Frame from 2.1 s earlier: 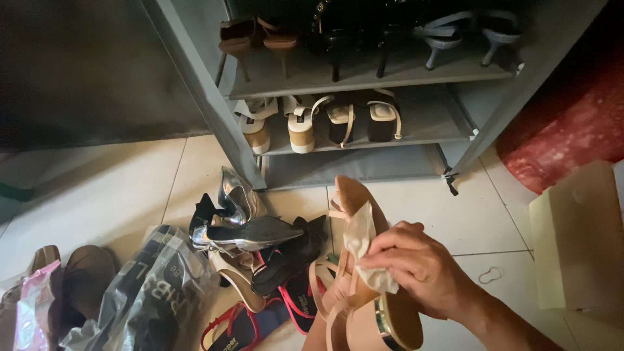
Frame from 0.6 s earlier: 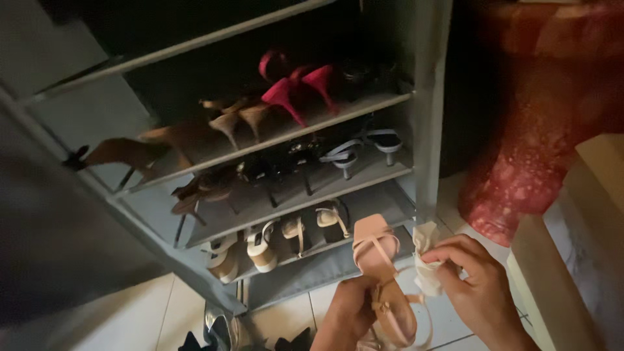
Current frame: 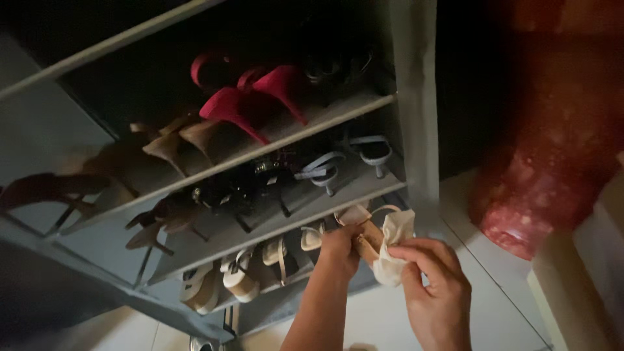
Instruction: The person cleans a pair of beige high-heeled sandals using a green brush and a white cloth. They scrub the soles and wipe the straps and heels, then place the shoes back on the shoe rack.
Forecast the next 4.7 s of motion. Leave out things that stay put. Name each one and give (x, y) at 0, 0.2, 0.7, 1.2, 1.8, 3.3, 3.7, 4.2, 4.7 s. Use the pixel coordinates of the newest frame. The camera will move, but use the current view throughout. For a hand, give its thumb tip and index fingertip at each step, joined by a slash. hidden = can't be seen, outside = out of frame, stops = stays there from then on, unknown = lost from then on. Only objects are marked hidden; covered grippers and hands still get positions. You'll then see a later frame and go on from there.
beige high-heeled sandal: (367, 237) (363, 235) (354, 232) (354, 235) (350, 233) stops
white cloth: (393, 248) (389, 237) (389, 240) (387, 229) (379, 244) stops
left hand: (359, 227)/(359, 219) (346, 215)/(349, 213) (346, 207)/(347, 208) (353, 211)/(352, 212) (350, 244)/(340, 220) (294, 327)/(323, 329) (275, 328)/(312, 314) (277, 328)/(314, 318) (291, 326)/(350, 320)
right hand: (408, 261)/(395, 248) (401, 252)/(391, 239) (395, 253)/(388, 242) (389, 248)/(386, 232) (382, 282)/(376, 265) (344, 335)/(333, 316) (352, 332)/(342, 307) outside/(335, 329) outside

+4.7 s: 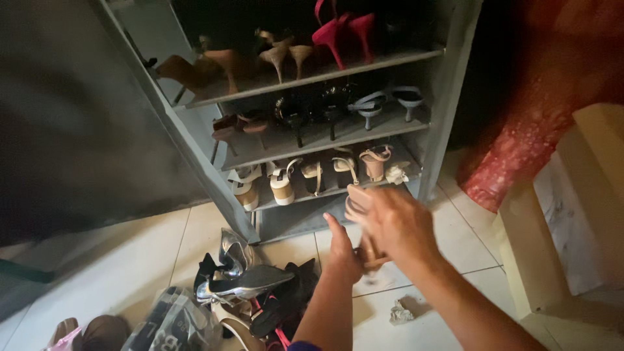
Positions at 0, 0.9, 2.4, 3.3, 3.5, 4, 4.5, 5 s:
beige high-heeled sandal: (367, 234) (362, 236) (341, 246) (348, 262) (344, 266) (357, 274) (349, 268) (341, 272)
green brush: hidden hidden hidden hidden (364, 311) (372, 226) (377, 234) (378, 238)
left hand: (326, 217)/(366, 227) (323, 225)/(340, 235) (344, 259)/(340, 264) (356, 278)/(340, 285) (352, 282)/(337, 286) (361, 292)/(352, 299) (357, 284)/(345, 294) (352, 285)/(340, 292)
right hand: (373, 207)/(369, 192) (376, 203)/(375, 195) (373, 271)/(369, 275) (333, 332)/(329, 319) (361, 319)/(361, 304) (373, 237)/(379, 221) (378, 248)/(378, 227) (377, 253)/(377, 232)

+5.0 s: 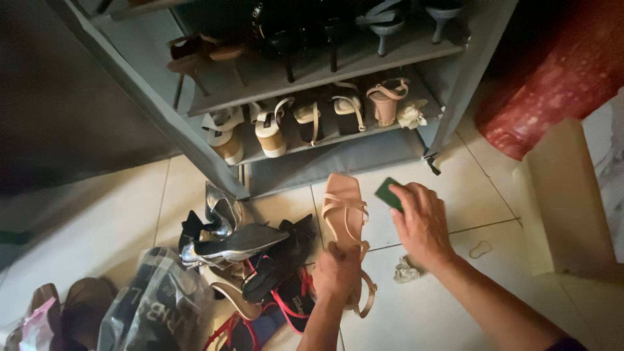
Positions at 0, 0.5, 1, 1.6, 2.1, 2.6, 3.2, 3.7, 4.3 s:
beige high-heeled sandal: (346, 234) (348, 232) (358, 237) (349, 236) (344, 235) (351, 244) (343, 235) (349, 228) (358, 244)
green brush: (391, 194) (350, 220) (369, 191) (374, 206) (371, 217) (365, 223) (361, 228) (352, 245) (374, 220)
left hand: (358, 246)/(345, 253) (358, 246)/(349, 252) (363, 254)/(352, 261) (363, 249)/(349, 258) (344, 240)/(348, 249) (329, 232)/(352, 237) (300, 227)/(351, 238) (306, 222)/(358, 234) (335, 230)/(350, 245)
right hand: (390, 211)/(390, 187) (359, 239)/(347, 216) (375, 205)/(375, 187) (376, 225)/(370, 203) (376, 237)/(368, 215) (374, 240)/(361, 221) (373, 239)/(361, 222) (363, 261)/(349, 242) (382, 235)/(372, 217)

